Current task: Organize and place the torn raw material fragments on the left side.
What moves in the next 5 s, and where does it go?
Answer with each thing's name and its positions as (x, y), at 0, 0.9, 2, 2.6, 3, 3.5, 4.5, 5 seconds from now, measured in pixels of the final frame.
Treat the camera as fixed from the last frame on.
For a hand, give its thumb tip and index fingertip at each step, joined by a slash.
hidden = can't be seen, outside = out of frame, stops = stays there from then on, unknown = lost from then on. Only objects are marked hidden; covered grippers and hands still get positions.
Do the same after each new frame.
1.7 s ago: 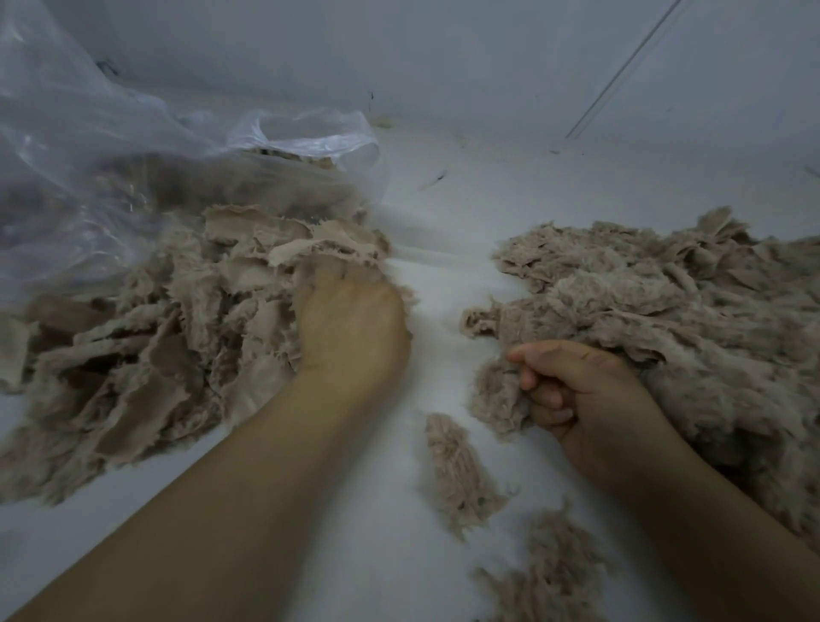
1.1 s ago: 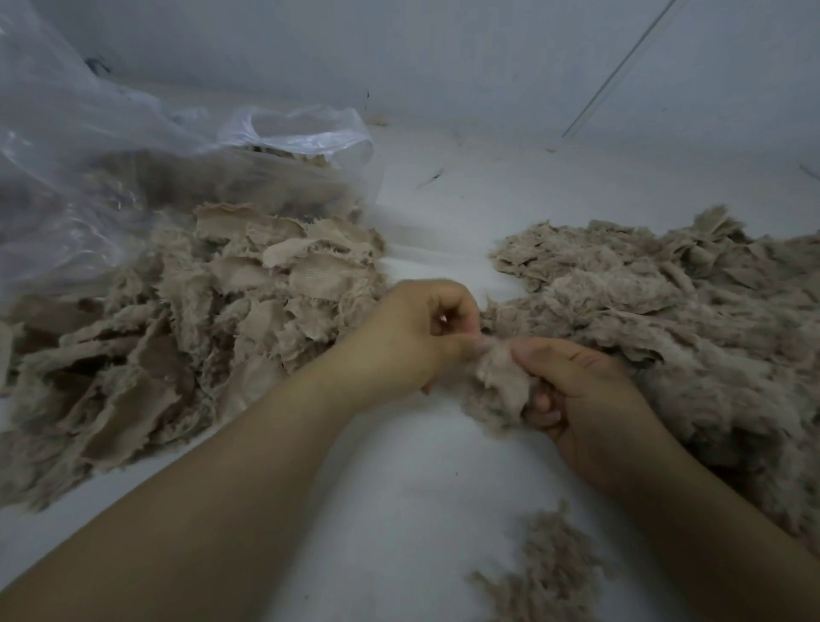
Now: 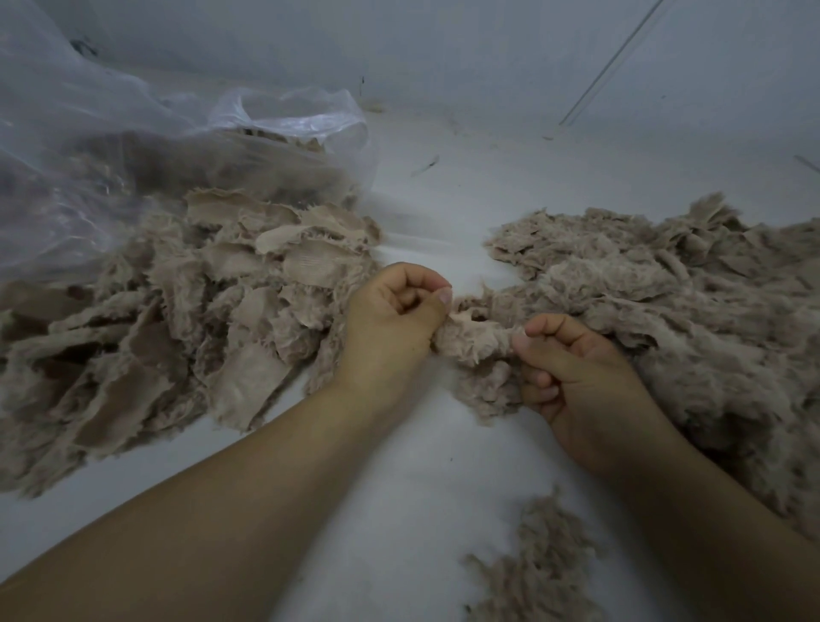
beige fibrous fragment: (474, 339) (512, 354) (488, 347) (450, 309) (488, 336) (506, 344) (376, 309) (376, 309)
left hand: (445, 296)/(446, 292) (515, 367)/(514, 373) (476, 311)/(478, 327) (435, 283)/(447, 297) (478, 311)/(497, 325) (479, 290)/(481, 321) (515, 430)/(529, 419) outside
right hand: (514, 342)/(528, 332) (514, 341)/(526, 328) (526, 327)/(535, 355) (504, 393)/(506, 385) (516, 351)/(514, 356) (514, 341)/(500, 347) (559, 303)/(491, 339) (558, 300)/(500, 336)

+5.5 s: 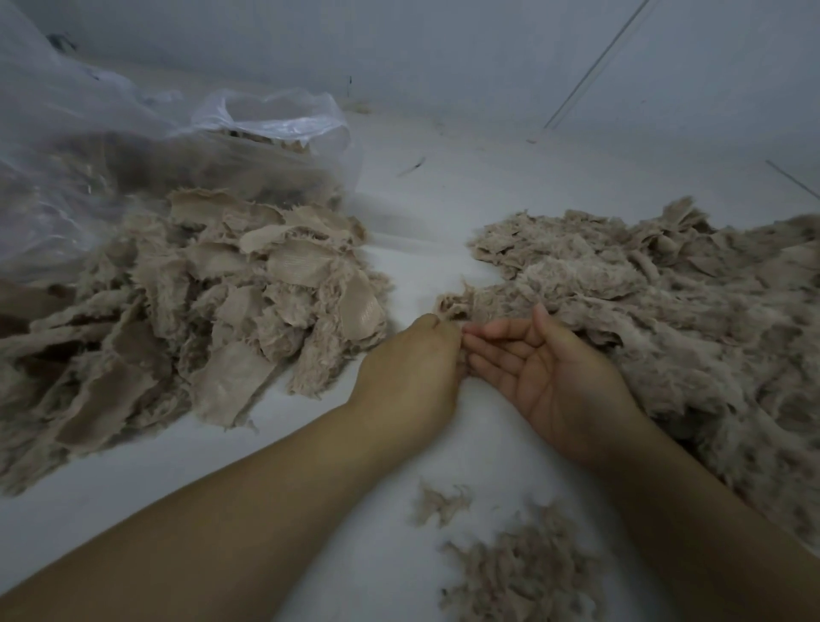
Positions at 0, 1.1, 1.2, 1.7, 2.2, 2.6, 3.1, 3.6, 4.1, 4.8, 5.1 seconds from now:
beige fibrous fragment: hidden (489, 344) (489, 348) (501, 356) (484, 334) (488, 328) (478, 334) (463, 341) (351, 359) stops
beige fibrous fragment: hidden hidden hidden hidden (487, 408) (487, 408) (487, 408) (487, 408) (496, 424) (496, 352) (491, 359)
left hand: (473, 392)/(466, 392) (475, 314)/(459, 341) (488, 339)/(475, 346) (480, 391)/(482, 361) (491, 354)/(514, 366) (510, 376)/(502, 364) (483, 316)/(485, 341) (464, 308)/(454, 322) (530, 391)/(484, 377) (472, 323)/(470, 348) (494, 338)/(470, 344)
right hand: (529, 304)/(486, 331) (518, 312)/(496, 318) (518, 314)/(494, 321) (524, 311)/(517, 326) (503, 330)/(500, 345) (509, 325)/(500, 331) (493, 335)/(494, 347) (494, 343)/(490, 350) (512, 321)/(499, 337) (510, 320)/(497, 320) (508, 328)/(496, 334)

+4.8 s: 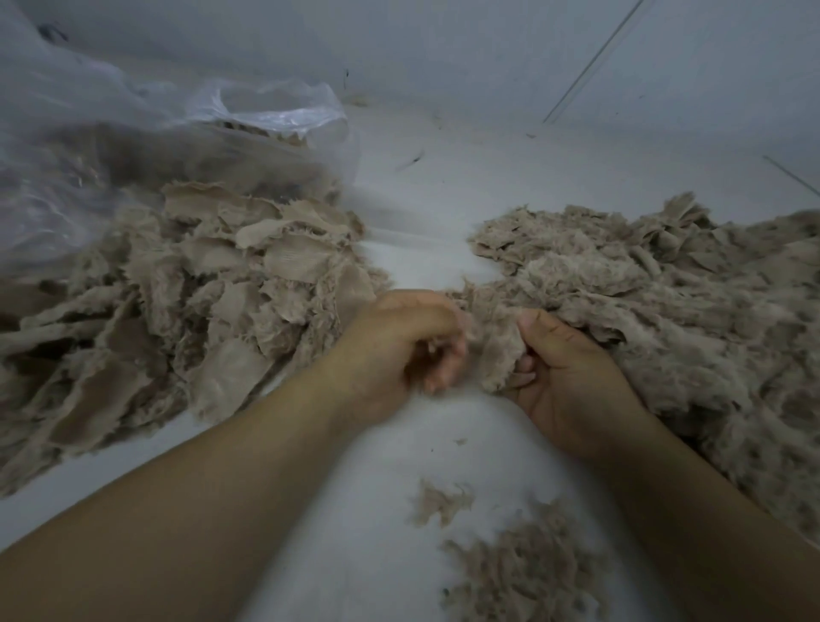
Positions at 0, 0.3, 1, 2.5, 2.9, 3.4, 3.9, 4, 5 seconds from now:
beige fibrous fragment: (497, 349) (493, 356) (490, 321) (488, 355) (498, 340) (482, 344) (466, 328) (455, 327) (352, 324)
beige fibrous fragment: (477, 296) (477, 296) (477, 296) (477, 296) (477, 296) (477, 296) (477, 296) (477, 296) (489, 329)
left hand: (473, 320)/(471, 345) (495, 335)/(471, 341) (456, 333)/(479, 331) (468, 306)/(480, 342) (500, 401)/(494, 391) (465, 315)/(461, 340) (446, 293)/(440, 308) (402, 293)/(401, 296) (480, 321)/(482, 311)
right hand: (511, 316)/(498, 317) (509, 324)/(497, 331) (496, 334)/(497, 330) (502, 322)/(470, 338) (495, 338)/(492, 337) (492, 343)/(492, 349) (499, 335)/(497, 349) (497, 332)/(495, 343) (496, 335)/(495, 338)

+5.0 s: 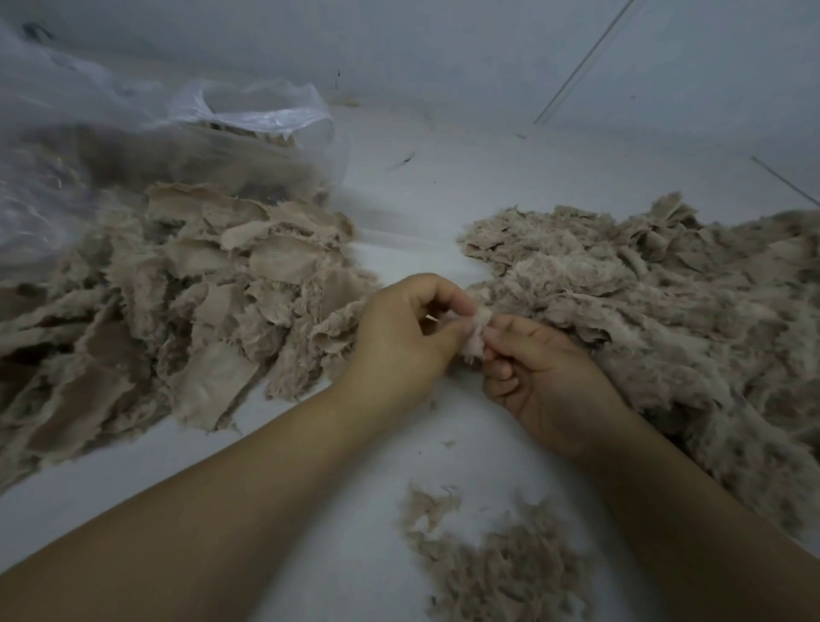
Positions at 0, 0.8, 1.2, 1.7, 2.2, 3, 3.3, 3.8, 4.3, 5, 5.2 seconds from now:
beige fibrous fragment: (474, 331) (472, 331) (474, 345) (468, 360) (472, 350) (478, 353) (474, 353) (476, 357) (465, 382) (467, 374) (455, 393)
left hand: (468, 322)/(469, 312) (445, 328)/(462, 318) (469, 340)/(476, 307) (450, 326)/(462, 284) (466, 321)/(475, 330) (478, 325)/(474, 335) (469, 319)/(465, 329) (464, 329)/(465, 335) (474, 331)/(465, 332) (361, 333)/(350, 344) (484, 317)/(444, 363)
right hand: (484, 336)/(483, 339) (501, 318)/(494, 338) (486, 330)/(495, 344) (477, 345)/(492, 366) (487, 328)/(489, 334) (487, 339)/(474, 333) (474, 340)/(469, 347) (486, 334)/(500, 354) (469, 329)/(463, 363) (486, 345)/(485, 371) (467, 357)/(490, 391)

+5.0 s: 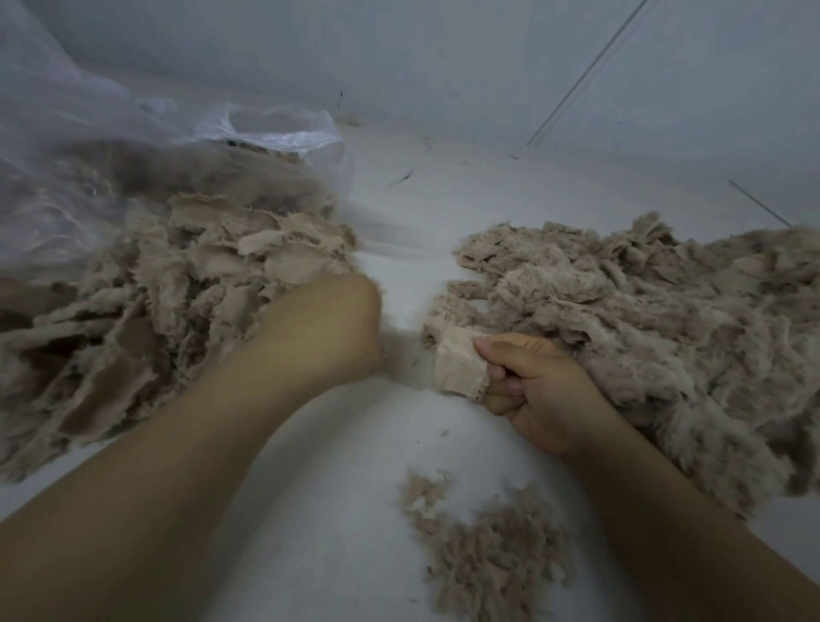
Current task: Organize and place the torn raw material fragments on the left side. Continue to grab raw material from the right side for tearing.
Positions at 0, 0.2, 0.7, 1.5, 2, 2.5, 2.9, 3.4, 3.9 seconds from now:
beige fibrous fragment: (461, 363) (450, 379) (462, 346) (398, 324) (362, 312) stops
beige fibrous fragment: (448, 314) (448, 314) (448, 314) (457, 319) (465, 344) (462, 346) (459, 337) (489, 329) (474, 333)
left hand: (366, 333)/(355, 342) (477, 319)/(440, 362) (458, 445)/(429, 443) (408, 329)/(417, 318) (462, 324)/(463, 334) (472, 333)/(452, 346) (413, 325)/(433, 337) (390, 346)/(395, 349) (468, 349)/(445, 360)
right hand: (479, 344)/(478, 368) (462, 355)/(482, 385) (486, 329)/(499, 359) (487, 331)/(464, 322) (474, 332)/(462, 341) (478, 339)/(487, 346) (486, 329)/(502, 336) (499, 324)/(510, 337) (489, 316)/(495, 341)

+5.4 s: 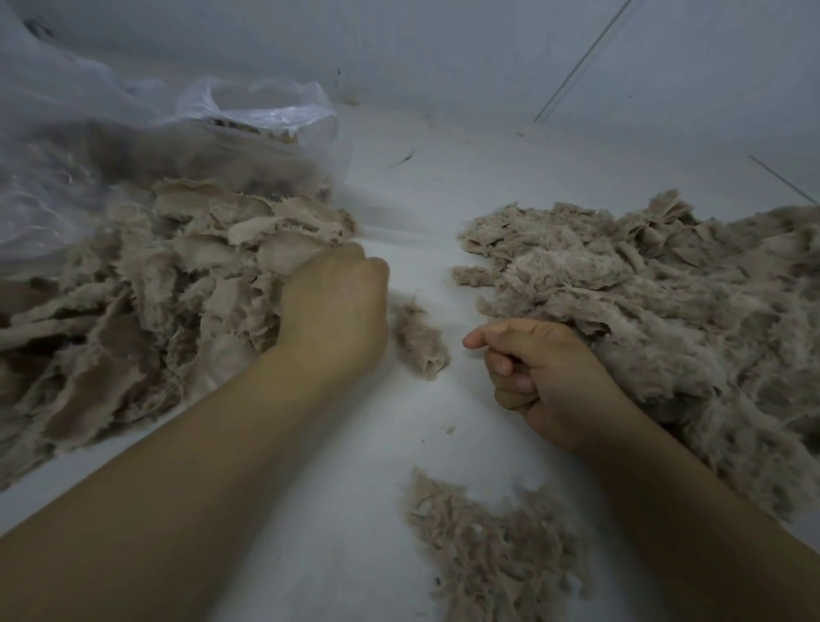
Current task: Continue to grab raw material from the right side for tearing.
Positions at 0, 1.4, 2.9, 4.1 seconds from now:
beige fibrous fragment: (420, 340) (483, 322) (476, 347) hidden
left hand: (368, 298)/(369, 297) (483, 319)/(467, 311) (474, 312)/(462, 322) (400, 334)/(416, 330)
right hand: (485, 334)/(468, 346) (475, 341)/(492, 354) (478, 329)/(472, 353) (487, 324)/(480, 333)

